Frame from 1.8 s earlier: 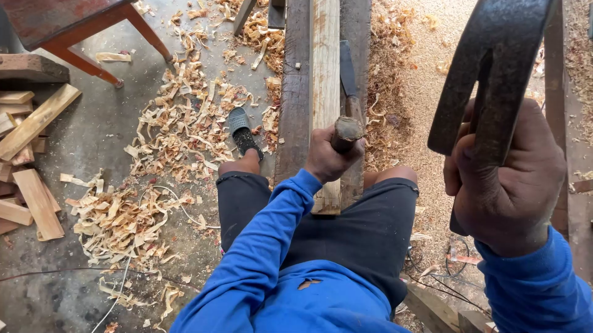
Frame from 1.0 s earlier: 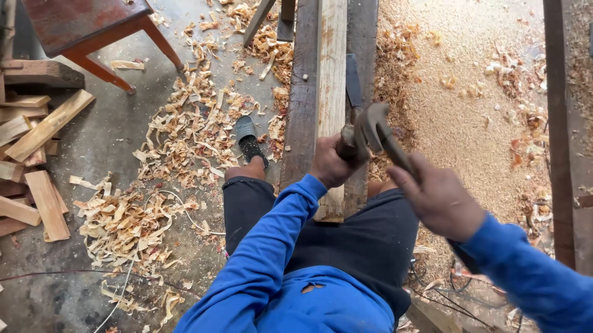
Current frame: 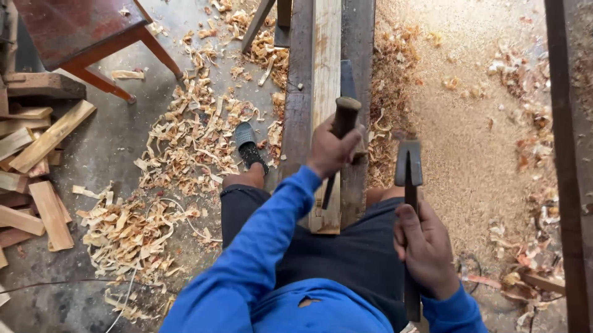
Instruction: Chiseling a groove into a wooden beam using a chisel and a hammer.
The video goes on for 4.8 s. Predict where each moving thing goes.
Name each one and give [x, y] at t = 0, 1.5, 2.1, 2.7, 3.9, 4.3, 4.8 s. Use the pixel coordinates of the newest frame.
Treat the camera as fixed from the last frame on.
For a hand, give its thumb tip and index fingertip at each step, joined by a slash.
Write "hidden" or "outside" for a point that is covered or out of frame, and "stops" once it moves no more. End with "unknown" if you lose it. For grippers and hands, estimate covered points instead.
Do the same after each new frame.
claw hammer: [410, 203] [384, 134] [408, 152] [419, 200] [552, 184] [570, 92] [418, 175]
narrow chisel with dark wooden handle: [338, 139] [334, 150] [334, 135] [332, 127] [336, 149] [341, 146] [336, 123]
left hand: [358, 124]/[354, 124] [355, 147]/[348, 131] [353, 130]/[346, 122] [354, 121]/[350, 110] [358, 145]/[351, 132] [358, 146]/[352, 131] [349, 119]/[344, 111]
right hand: [406, 204]/[395, 211] [390, 147]/[403, 144] [397, 158]/[406, 162] [414, 203]/[402, 209] [536, 168]/[519, 167] [398, 163]/[408, 152] [407, 184]/[408, 193]

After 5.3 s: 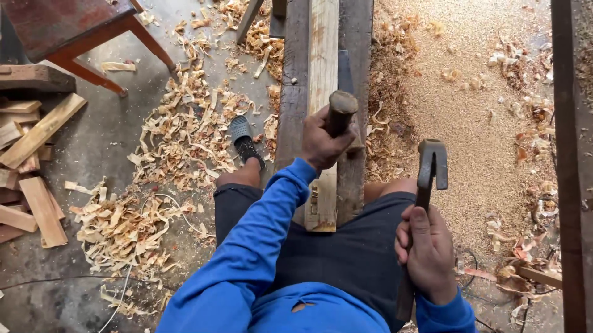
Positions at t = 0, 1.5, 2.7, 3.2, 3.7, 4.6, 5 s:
claw hammer: [421, 205] [455, 114] [407, 199] [534, 102] [548, 98] [393, 109] [571, 122]
left hand: [355, 127]/[352, 117] [351, 128]/[347, 117] [358, 118]/[354, 103] [341, 122]/[336, 115] [345, 127]/[339, 118] [351, 132]/[345, 114] [350, 129]/[345, 113]
right hand: [420, 210]/[404, 218] [400, 131]/[416, 126] [403, 200]/[393, 208] [505, 141]/[492, 126] [516, 141]/[511, 117] [405, 140]/[419, 129] [392, 154]/[407, 151]

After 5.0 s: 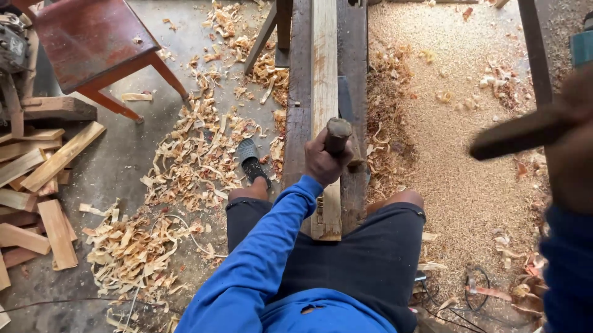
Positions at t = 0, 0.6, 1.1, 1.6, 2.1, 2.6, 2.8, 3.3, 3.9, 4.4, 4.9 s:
claw hammer: [547, 125] [414, 204] [407, 216] [396, 216] [464, 146] [395, 118] [533, 138] [401, 183] [398, 225] [404, 194] [369, 116]
narrow chisel with dark wooden handle: [332, 150] [321, 135] [330, 135] [329, 136] [331, 138] [336, 139] [336, 140] [326, 123] [324, 127] [325, 126] [326, 121]
left hand: [351, 142]/[345, 127] [336, 123]/[330, 122] [350, 130]/[345, 120] [350, 129]/[344, 120] [351, 130]/[346, 119] [352, 135]/[347, 117] [352, 136]/[347, 120] [340, 113]/[334, 113] stops
right hand: [390, 161]/[404, 159] [409, 213]/[402, 221] [403, 219]/[393, 228] [392, 216]/[384, 226] [455, 166]/[445, 168] [399, 137]/[409, 134] [458, 105]/[457, 108] [392, 192]/[395, 195] [393, 227]/[386, 237] [398, 200]/[393, 204] [367, 107]/[380, 106]

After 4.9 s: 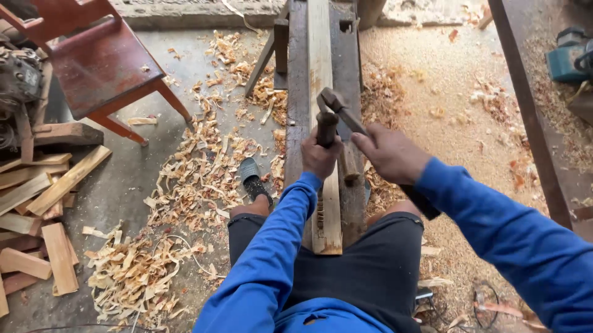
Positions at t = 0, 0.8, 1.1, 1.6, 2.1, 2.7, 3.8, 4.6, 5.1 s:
claw hammer: [363, 137] [393, 188] [400, 240] [388, 241] [395, 195] [463, 77] [395, 194] [388, 226] [404, 177]
right hand: [361, 129]/[372, 127] [388, 191]/[383, 197] [396, 242]/[389, 249] [384, 240]/[380, 249] [387, 202]/[383, 207] [434, 64]/[433, 69] [388, 204]/[386, 211] [382, 230]/[378, 235] [398, 186]/[397, 187]

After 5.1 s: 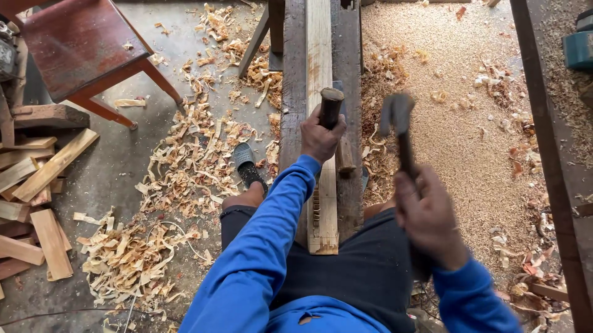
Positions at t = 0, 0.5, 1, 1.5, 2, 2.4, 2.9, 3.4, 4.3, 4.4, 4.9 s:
claw hammer: [407, 166] [367, 114] [410, 102] [400, 193] [395, 206] [478, 105] [419, 72] [379, 136] [388, 177] [405, 149] [365, 107]
right hand: [401, 177]/[399, 176] [369, 115]/[381, 106] [384, 107]/[396, 101] [390, 202]/[387, 207] [386, 210]/[383, 214] [472, 128]/[461, 117] [395, 107]/[406, 111] [375, 151]/[386, 156] [385, 187]/[379, 190] [400, 162]/[397, 161] [361, 111]/[376, 110]

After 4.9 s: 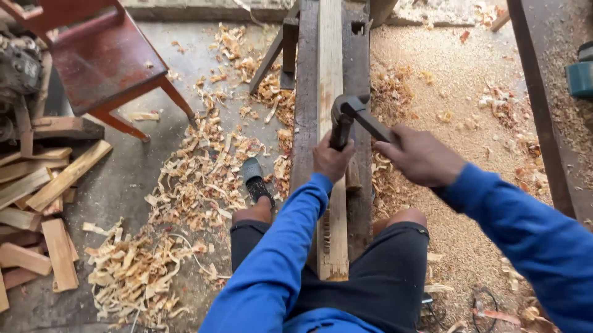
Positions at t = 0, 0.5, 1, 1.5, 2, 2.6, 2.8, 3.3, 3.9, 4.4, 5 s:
claw hammer: [382, 134] [381, 145] [421, 215] [409, 216] [547, 178] [545, 120] [387, 171] [414, 242] [401, 239] [403, 220] [537, 133]
narrow chisel with dark wooden handle: [337, 143] [340, 146] [328, 158] [331, 162] [335, 169] [334, 166] [339, 168] [315, 144] [329, 150] [336, 160] [338, 162]
left hand: [351, 138]/[344, 132] [356, 144]/[349, 140] [346, 150]/[339, 150] [349, 154]/[342, 148] [353, 161]/[348, 151] [352, 159]/[347, 146] [356, 168]/[350, 152] [327, 130]/[323, 136] [345, 142]/[337, 135] [353, 153]/[348, 141] [355, 158]/[351, 145]
right hand: [379, 138]/[392, 137] [377, 158]/[389, 150] [418, 216]/[410, 220] [404, 215]/[396, 220] [524, 169]/[502, 164] [535, 105]/[510, 110] [387, 185]/[399, 185] [413, 239]/[399, 251] [400, 238]/[387, 249] [401, 222]/[389, 233] [498, 145]/[475, 142]

